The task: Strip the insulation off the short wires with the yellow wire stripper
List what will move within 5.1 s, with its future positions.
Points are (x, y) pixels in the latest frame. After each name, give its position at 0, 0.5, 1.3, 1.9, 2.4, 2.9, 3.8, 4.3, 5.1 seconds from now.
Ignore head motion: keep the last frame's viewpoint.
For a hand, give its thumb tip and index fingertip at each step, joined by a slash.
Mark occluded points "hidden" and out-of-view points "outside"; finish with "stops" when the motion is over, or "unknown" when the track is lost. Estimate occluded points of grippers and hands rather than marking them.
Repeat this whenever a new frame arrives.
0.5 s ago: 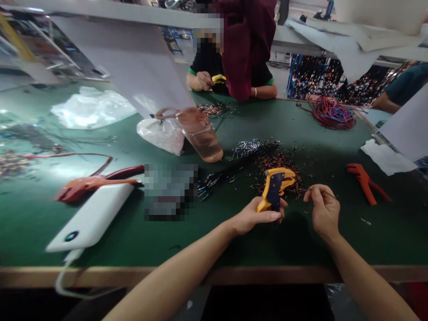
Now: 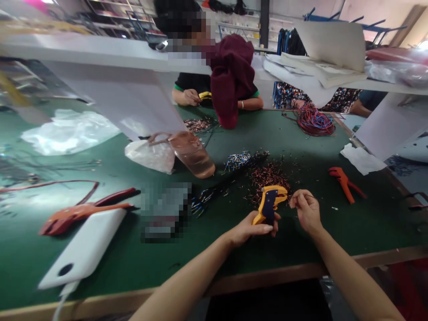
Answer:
yellow wire stripper: (270, 203) (269, 204) (269, 204) (259, 193) (263, 196) (262, 197) (261, 198) (260, 195) (257, 192)
short black wires: (298, 194) (296, 193) (296, 193) (298, 198) (294, 228) (290, 232) (286, 214) (297, 215) (352, 202)
left hand: (271, 231)/(279, 221) (271, 232)/(280, 222) (274, 229)/(276, 227) (268, 217)/(272, 207) (272, 222)/(273, 215) (272, 220)/(269, 217) (270, 222)/(274, 214) (270, 216)/(270, 216) (269, 212)/(270, 201)
right hand: (299, 193)/(295, 198) (293, 191)/(292, 199) (292, 191)/(291, 201) (293, 194)/(292, 202) (277, 205)/(273, 208) (274, 205)/(272, 210) (277, 207)/(274, 211) (282, 205)/(279, 208) (341, 192)/(336, 192)

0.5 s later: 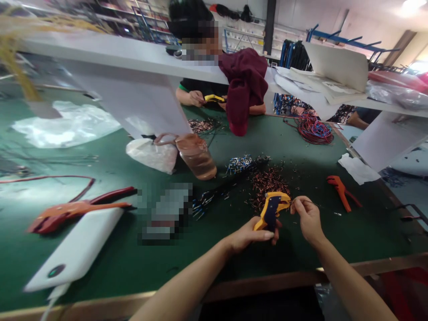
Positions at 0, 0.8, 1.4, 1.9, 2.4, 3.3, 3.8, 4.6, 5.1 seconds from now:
yellow wire stripper: (272, 210) (271, 209) (261, 198) (266, 202) (265, 203) (263, 203) (262, 200) (260, 197) (259, 196)
short black wires: (298, 200) (297, 200) (299, 204) (295, 234) (292, 237) (287, 220) (297, 221) (349, 210) (326, 215)
left hand: (273, 237)/(281, 228) (276, 234)/(277, 232) (271, 222)/(273, 213) (274, 227)/(274, 220) (274, 225)/(271, 222) (271, 227)/(274, 219) (272, 221)/(271, 221) (271, 217)/(271, 206) (268, 216)/(268, 204)
right hand: (295, 198)/(293, 205) (293, 198)/(292, 207) (295, 201)/(293, 208) (279, 210)/(276, 213) (276, 210)/(274, 215) (278, 213)/(275, 216) (283, 211)/(280, 213) (338, 200)/(334, 200) (321, 204)/(318, 203)

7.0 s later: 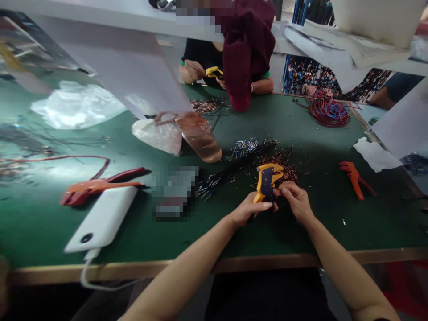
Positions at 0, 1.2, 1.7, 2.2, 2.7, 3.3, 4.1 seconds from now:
yellow wire stripper: (267, 182) (273, 186) (274, 187) (271, 185) (260, 179) (253, 172) (261, 179)
short black wires: (281, 190) (288, 189) (288, 190) (287, 188) (309, 179) (310, 176) (281, 188)
left hand: (271, 205)/(279, 196) (278, 212)/(280, 205) (278, 212)/(277, 210) (277, 209)/(279, 199) (273, 195)/(265, 198) (266, 195)/(268, 182) (267, 207)/(279, 194)
right hand: (281, 188)/(278, 192) (283, 191)/(280, 193) (281, 193)/(275, 193) (286, 191)/(282, 192) (311, 176)/(306, 179) (310, 175)/(307, 177) (283, 185)/(282, 188)

